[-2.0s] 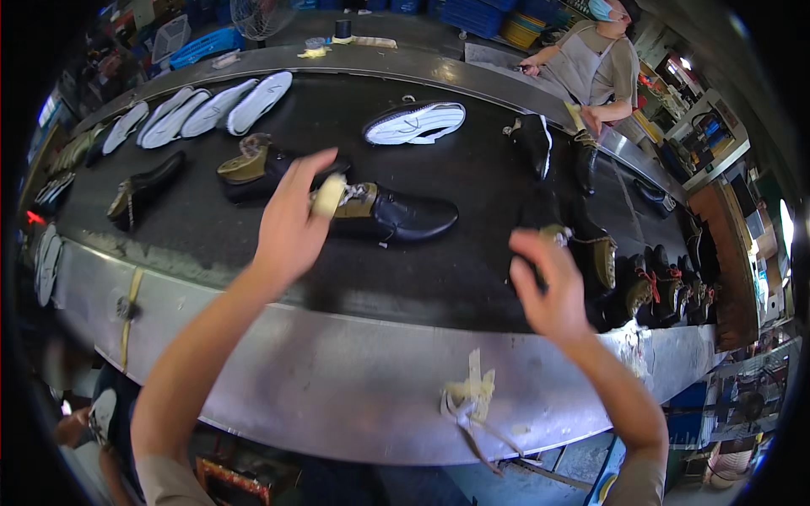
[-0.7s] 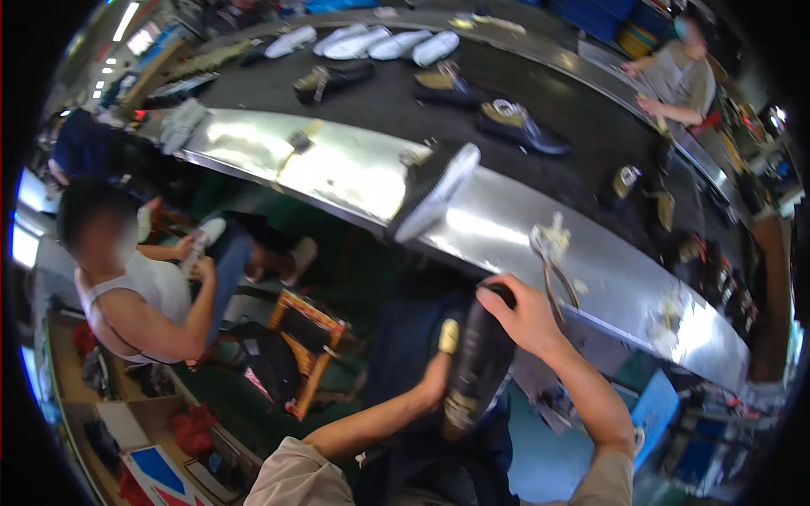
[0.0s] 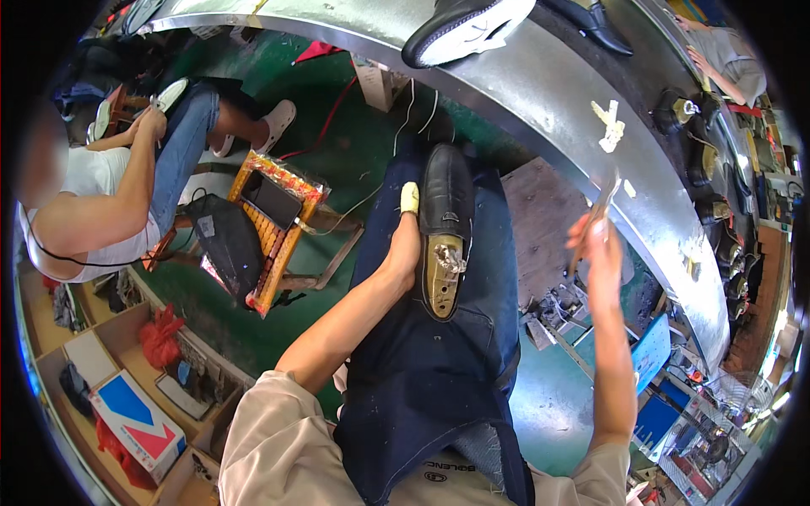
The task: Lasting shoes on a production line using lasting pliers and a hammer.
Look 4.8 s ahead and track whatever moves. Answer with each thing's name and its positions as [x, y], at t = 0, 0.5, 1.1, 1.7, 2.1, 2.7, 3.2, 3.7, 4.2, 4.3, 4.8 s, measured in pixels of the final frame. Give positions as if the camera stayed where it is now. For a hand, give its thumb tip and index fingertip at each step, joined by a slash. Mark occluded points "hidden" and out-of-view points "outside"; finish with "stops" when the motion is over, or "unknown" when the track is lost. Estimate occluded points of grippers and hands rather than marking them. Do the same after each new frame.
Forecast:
black leather shoe on a last: [445, 230] [474, 249] [483, 253] [494, 254] [484, 258] [476, 258] [461, 267] [463, 258] [465, 254] [474, 252] [465, 250]
metal lasting pliers: [592, 225] [527, 216] [507, 276] [499, 264] [530, 235] [498, 263] [446, 314] [461, 319] [497, 278] [482, 265] [476, 268]
left hand: [407, 189]/[454, 206] [465, 202]/[468, 174] [458, 220]/[467, 192] [461, 231]/[479, 200] [450, 230]/[474, 198] [436, 220]/[446, 200] [414, 281]/[432, 282] [441, 269]/[433, 271] [438, 295]/[407, 260] [440, 295]/[416, 251] [435, 263]/[431, 201]
right hand: [597, 221]/[577, 221] [498, 235]/[503, 218] [500, 267]/[480, 269] [486, 283]/[496, 286] [503, 260]/[509, 256] [508, 280]/[513, 276] [454, 336]/[469, 336] [457, 338]/[468, 337] [492, 301]/[510, 300] [480, 288]/[499, 285] [477, 287]/[488, 288]

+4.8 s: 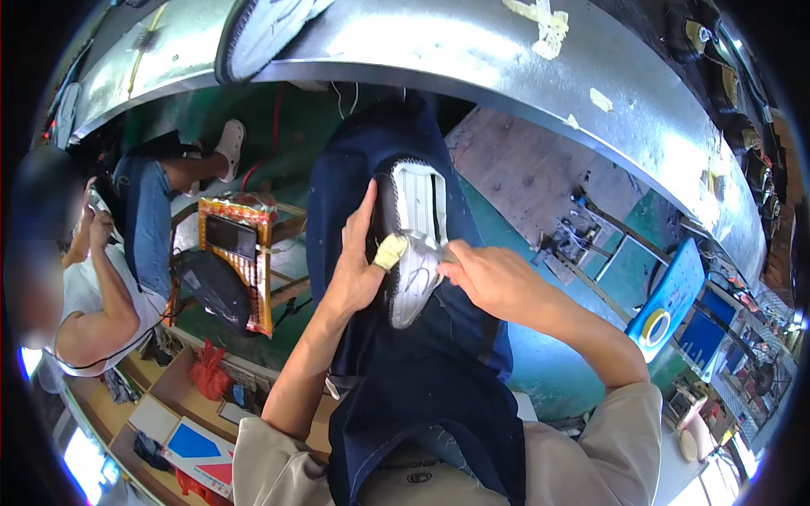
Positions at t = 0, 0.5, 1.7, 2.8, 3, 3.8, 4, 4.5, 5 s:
black leather shoe on a last: [411, 238] [413, 246] [353, 278] [410, 237] [417, 236] [414, 228] [403, 234] [411, 236] [420, 236]
metal lasting pliers: [434, 252] [411, 223] [458, 359] [458, 250] [429, 231] [425, 264] [428, 263] [441, 302] [448, 249]
left hand: [398, 249]/[371, 185] [401, 247]/[366, 191] [289, 294]/[278, 262] [369, 197]/[398, 188] [382, 229]/[391, 204] [392, 247]/[379, 211] [387, 244]/[381, 216] [412, 274]/[363, 219] [380, 230]/[384, 202]
right hand: [444, 270]/[461, 264] [420, 243]/[436, 230] [465, 370]/[474, 343] [448, 256]/[456, 262] [435, 256]/[445, 254] [419, 280]/[436, 270] [424, 277]/[430, 273] [453, 317]/[472, 310] [447, 249]/[451, 262]

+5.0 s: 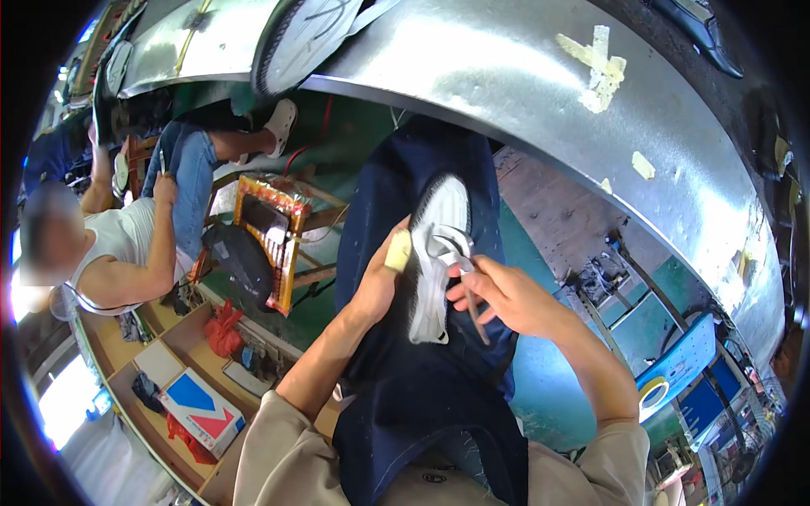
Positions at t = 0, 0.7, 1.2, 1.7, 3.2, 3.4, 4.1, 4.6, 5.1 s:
black leather shoe on a last: [437, 259] [443, 264] [398, 259] [399, 281] outside stops
black leather shoe on a last: [310, 40] [310, 40] [310, 40] [310, 40] [231, 172] [350, 285] [417, 277] [428, 260] [419, 261]
metal lasting pliers: [463, 276] [448, 240] [482, 226] [615, 141] [615, 141] [615, 141] [615, 141] [456, 282] [451, 251]
left hand: [404, 243]/[414, 216] [441, 261]/[424, 225] [392, 229]/[421, 218] [378, 209]/[441, 228] [195, 220]/[212, 144] [275, 179]/[351, 162] [331, 196]/[380, 167] [425, 213]/[425, 179] [415, 215]/[427, 184]
right hand: [461, 276]/[465, 288] [448, 259]/[467, 249] [481, 247]/[488, 248] [512, 242]/[526, 191] [605, 179]/[619, 135] [462, 293]/[465, 237] [619, 152]/[641, 113] [468, 263]/[453, 257] [438, 269]/[451, 272]

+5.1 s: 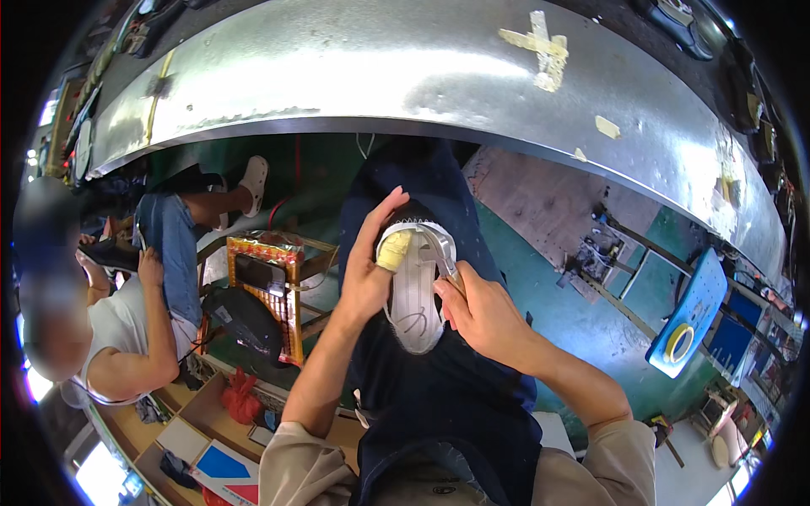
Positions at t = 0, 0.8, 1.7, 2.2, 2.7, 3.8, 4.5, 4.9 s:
black leather shoe on a last: [418, 281] [421, 280] [423, 272] [428, 271] [420, 280] [430, 274] [387, 341] [420, 275]
metal lasting pliers: [445, 263] [430, 222] [426, 319] [444, 324] [426, 293] [413, 233] [478, 218] [473, 250]
left hand: [403, 239]/[406, 207] [397, 249]/[393, 205] [393, 285]/[423, 282] [407, 295]/[417, 279] [411, 310]/[386, 273] [422, 265]/[391, 216] [348, 358]/[332, 313] [395, 221]/[399, 205]
right hand: [438, 285]/[451, 285] [441, 242]/[453, 236] [430, 331]/[445, 326] [453, 341]/[475, 334] [450, 301]/[467, 288] [430, 252]/[444, 240] [474, 232]/[480, 240] [473, 267]/[474, 261]

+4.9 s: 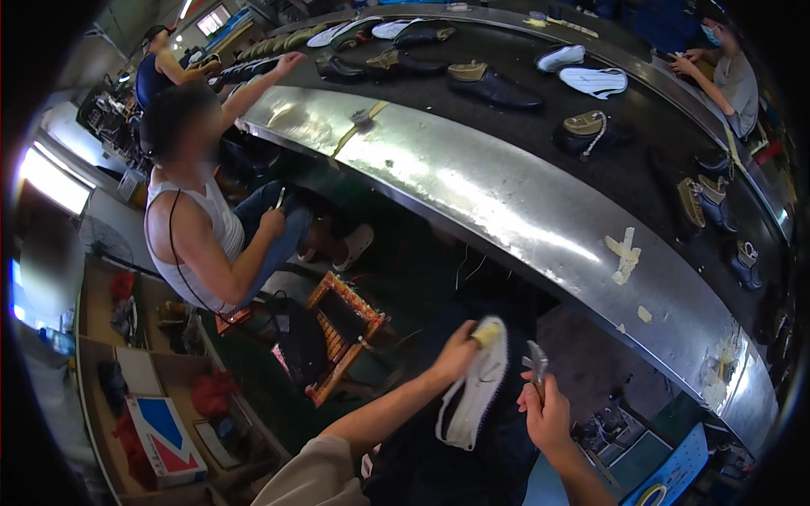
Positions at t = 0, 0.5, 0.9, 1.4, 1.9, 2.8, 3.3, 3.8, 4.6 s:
metal lasting pliers: [537, 367] [496, 384] [494, 393] [478, 417] [489, 442] [493, 404] [508, 356] [538, 373] [643, 304]
left hand: [475, 335]/[480, 326] [470, 370]/[477, 349] [474, 379]/[475, 347] [476, 380]/[465, 347] [476, 418]/[459, 350] [481, 361]/[484, 347] [504, 387]/[490, 345] [481, 358]/[475, 342] [459, 351]/[478, 357]
right hand: [523, 385]/[523, 384] [491, 402]/[501, 408] [488, 406]/[505, 410] [480, 437]/[499, 430] [488, 462]/[504, 458] [490, 393]/[481, 406] [516, 373]/[527, 372] [532, 385]/[534, 394] [522, 409]/[522, 388]

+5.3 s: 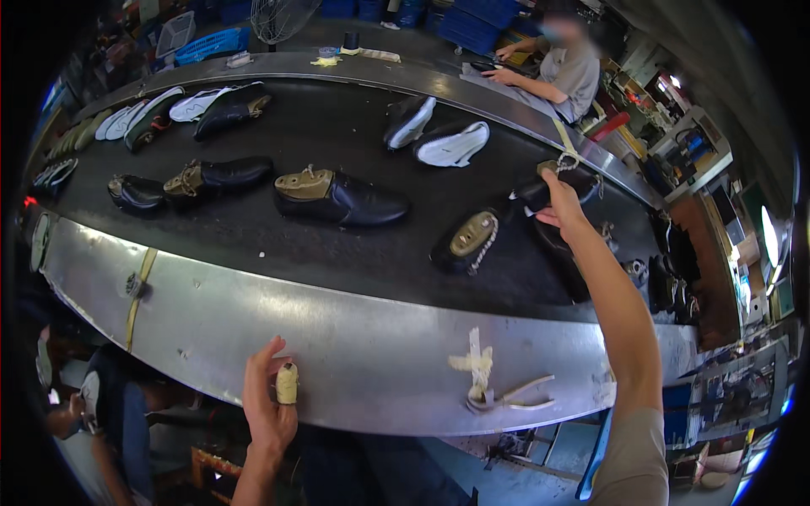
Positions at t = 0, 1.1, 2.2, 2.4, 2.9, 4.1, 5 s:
black leather shoe on a last: [554, 190] [544, 156] stops
black leather shoe on a last: [409, 123] [275, 303] [268, 344] stops
black leather shoe on a last: [452, 144] [452, 144] [405, 499] [401, 492] [372, 497] outside outside
left hand: [286, 376]/[277, 342] [271, 392]/[196, 352] [380, 492]/[390, 459] [342, 490]/[353, 468] [333, 481]/[369, 477] outside outside/[341, 494]
right hand: [542, 176]/[538, 190] [381, 153]/[375, 148] [419, 472]/[386, 445] [432, 503]/[416, 491] [477, 474]/[477, 473] outside [461, 462]/[458, 464]

